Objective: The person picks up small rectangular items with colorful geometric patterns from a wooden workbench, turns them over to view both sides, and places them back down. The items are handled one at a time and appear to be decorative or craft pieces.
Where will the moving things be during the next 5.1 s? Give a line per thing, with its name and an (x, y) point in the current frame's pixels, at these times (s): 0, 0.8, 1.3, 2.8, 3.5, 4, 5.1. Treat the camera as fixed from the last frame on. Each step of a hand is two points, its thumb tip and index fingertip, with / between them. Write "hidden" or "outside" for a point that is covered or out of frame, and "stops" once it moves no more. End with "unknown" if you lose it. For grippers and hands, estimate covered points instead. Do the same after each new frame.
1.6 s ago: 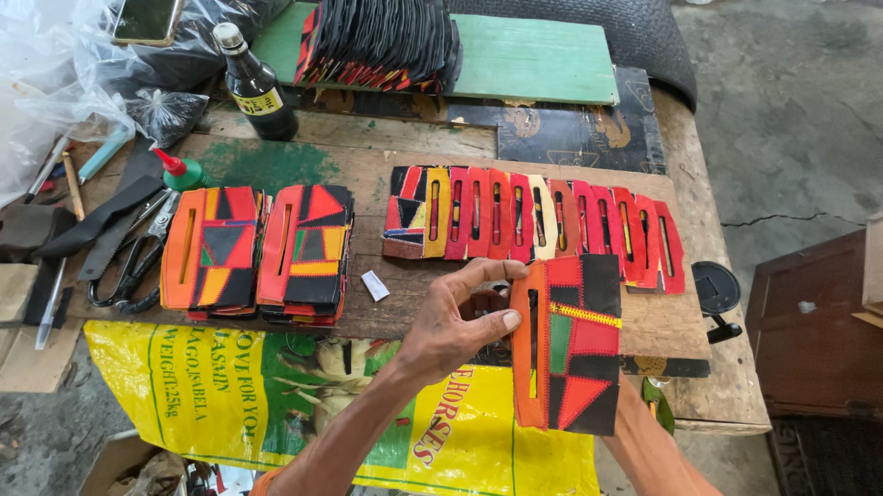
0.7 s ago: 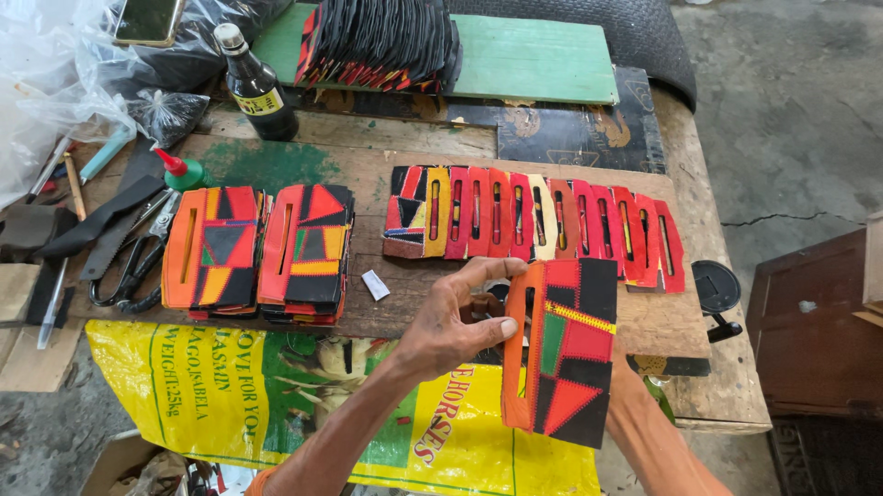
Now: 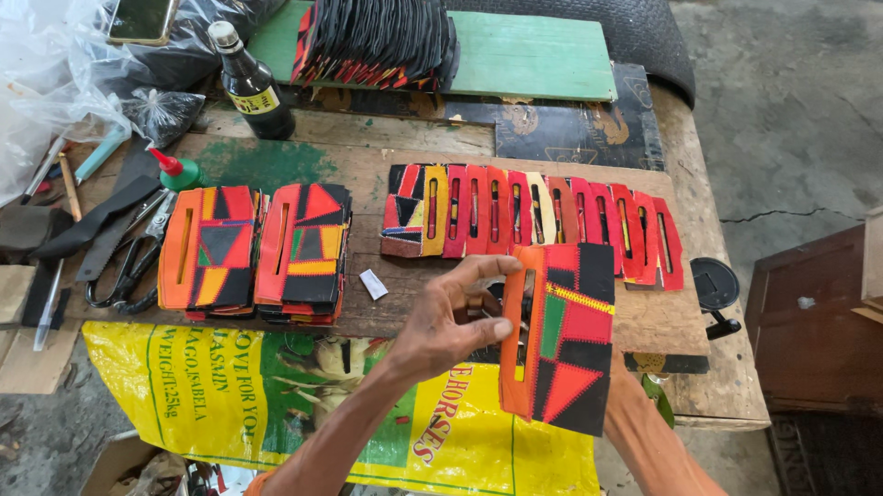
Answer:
patchwork leather panel with orange slotted strip: (557, 338) (562, 326) (562, 322) (578, 304) (588, 277) (590, 297) (625, 322)
left hand: (510, 330)/(514, 269) (511, 341)/(515, 268) (510, 337)/(517, 263) (523, 356)/(530, 245) (524, 344)/(534, 270) (529, 346)/(541, 273) (520, 329)/(518, 303)
right hand: (552, 301)/(535, 282) (545, 300)/(533, 276) (539, 303)/(530, 276) (552, 299)/(536, 274) (544, 324)/(556, 274) (567, 309)/(568, 274) (577, 327)/(569, 302)

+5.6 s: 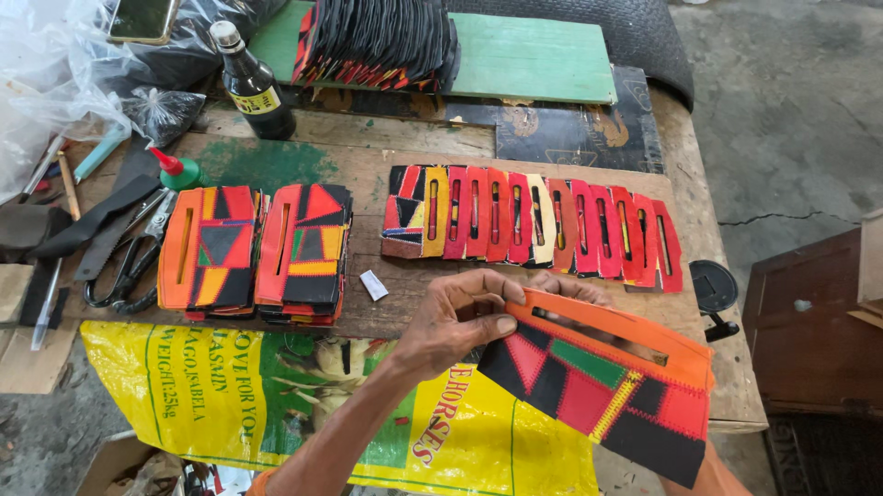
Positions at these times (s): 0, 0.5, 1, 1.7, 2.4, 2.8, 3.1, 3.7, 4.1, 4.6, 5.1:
patchwork leather panel with orange slotted strip: (602, 383) (606, 371) (556, 399) (420, 113) (412, 190) (398, 206) (393, 213) stops
patchwork leather panel with red slotted strip: (301, 245) (301, 245) (301, 245) (301, 245) (301, 245) (301, 245) (301, 245) (301, 245) (287, 272) (270, 274) (277, 269)
small black-stained dauber: hidden hidden hidden (579, 304) (571, 323) (559, 324) (550, 317) stops
thick stack of patchwork leather panels: (302, 258) (302, 258) (302, 258) (302, 258) (302, 258) (302, 258) (302, 258) (306, 271) (296, 280) (274, 284) (275, 282)
stack of patchwork leather panels with orange top strip: (208, 251) (208, 251) (208, 251) (208, 251) (208, 251) (208, 251) (208, 251) (208, 251) (176, 239) (153, 264) (153, 264)
left hand: (513, 331)/(517, 303) (514, 324)/(516, 301) (511, 323)/(525, 305) (379, 98)/(377, 46) (421, 228)/(416, 229) (409, 254)/(402, 260) (368, 227)/(374, 215) (350, 246)/(336, 218) (335, 265)/(333, 236) (360, 281)/(360, 222) (346, 313)/(343, 278)
right hand: (574, 331)/(564, 306) (568, 331)/(557, 306) (553, 321)/(534, 304) (592, 306)/(587, 296) (579, 326)/(575, 318) (566, 325)/(564, 315) (559, 322)/(557, 312) stops

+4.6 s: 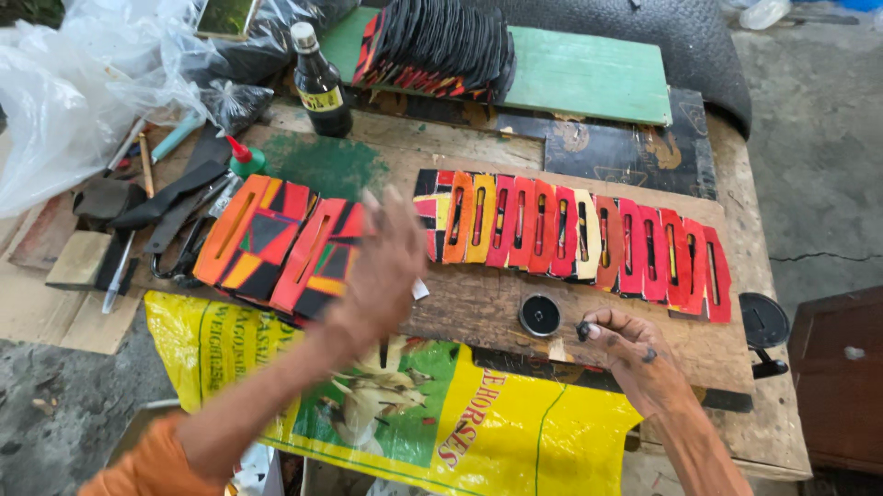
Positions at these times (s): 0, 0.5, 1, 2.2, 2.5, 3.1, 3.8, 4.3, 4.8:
patchwork leather panel with red slotted strip: (317, 259) (324, 256) (303, 248) (296, 252) (418, 257) (447, 344) (536, 346) stops
left hand: (400, 275)/(406, 218) (383, 304)/(383, 271) (362, 296)/(373, 266) (319, 204)/(328, 187) (379, 243)/(378, 217) (435, 371)/(439, 335) (539, 372)/(538, 315) stops
right hand: (592, 331)/(588, 322) (595, 336)/(592, 326) (591, 331)/(589, 323) (547, 308)/(544, 308) (547, 309)/(545, 308) (556, 313)/(554, 305) (586, 316)/(579, 315) (588, 314)/(581, 306) (585, 314)/(571, 303)

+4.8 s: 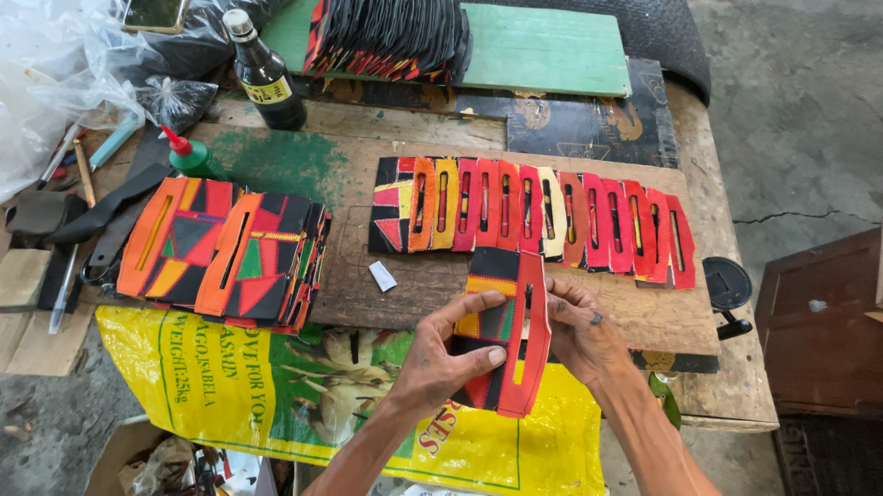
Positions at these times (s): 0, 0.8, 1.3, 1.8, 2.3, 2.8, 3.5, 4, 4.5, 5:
patchwork leather panel with red slotted strip: (501, 332) (500, 337) (501, 332) (505, 319) (505, 305) (514, 278) (525, 273) (525, 268) (535, 267) (570, 268)
left hand: (505, 359)/(503, 305) (504, 363)/(504, 306) (506, 357)/(503, 298) (508, 347)/(503, 288) (506, 332)/(499, 275) (509, 333)/(503, 263) (516, 327)/(508, 277) (511, 321)/(505, 270) (512, 315)/(501, 268) (515, 318)/(506, 256)
right hand: (548, 296)/(535, 286) (550, 297)/(535, 283) (549, 301)/(524, 281) (551, 310)/(531, 292) (548, 322)/(528, 305) (551, 326)/(533, 312) (569, 296)/(556, 292) (554, 318)/(542, 301) (554, 321)/(540, 300) (562, 328)/(568, 267)

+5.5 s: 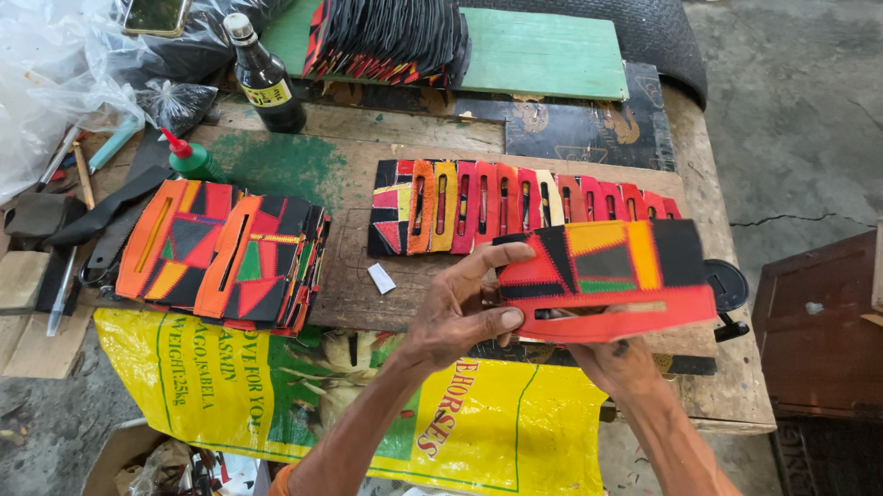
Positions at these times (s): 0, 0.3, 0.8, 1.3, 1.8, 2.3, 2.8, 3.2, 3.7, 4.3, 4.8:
patchwork leather panel with red slotted strip: (603, 280) (625, 315) (622, 342) (617, 343) (579, 368) (575, 366) (571, 366) (572, 369) (570, 369) (569, 369) (491, 300)
left hand: (523, 320)/(528, 253) (526, 316)/(531, 280) (530, 328)/(544, 273) (528, 327)/(543, 273) (526, 332)/(533, 289) (524, 334)/(528, 285) (528, 333)/(534, 281) (528, 335)/(535, 278) (527, 336)/(536, 279) (528, 337)/(537, 280) (451, 291)/(447, 225)
right hand: (558, 316)/(565, 286) (602, 296)/(609, 268) (594, 330)/(595, 302) (571, 317)/(569, 290) (568, 321)/(565, 295) (562, 316)/(558, 290) (560, 335)/(555, 309) (560, 336)/(554, 311) (559, 321)/(552, 296) (559, 322)/(550, 297) (540, 303)/(529, 286)

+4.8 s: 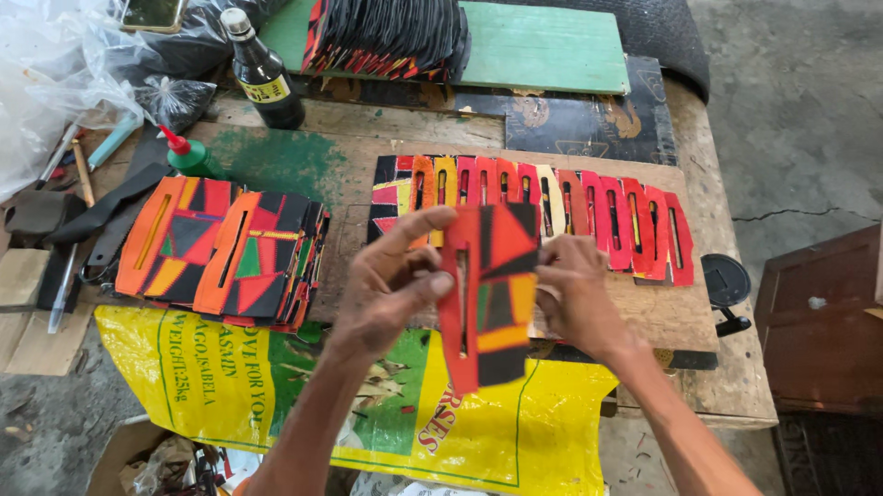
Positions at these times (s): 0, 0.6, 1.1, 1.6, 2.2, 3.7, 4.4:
patchwork leather panel with red slotted strip: (488, 295) (432, 276) (438, 278) (435, 276) (529, 334) (536, 350) (537, 348)
left hand: (448, 287)/(444, 221) (400, 270)/(386, 205) (404, 273)/(396, 206) (407, 272)/(399, 213) (486, 321)/(490, 259) (494, 327)/(502, 267) (498, 326)/(503, 265)
right hand: (539, 298)/(528, 282) (511, 288)/(507, 290) (508, 291)/(509, 292) (512, 288)/(511, 290) (573, 278)/(534, 271) (555, 294)/(532, 282) (555, 301)/(530, 290)

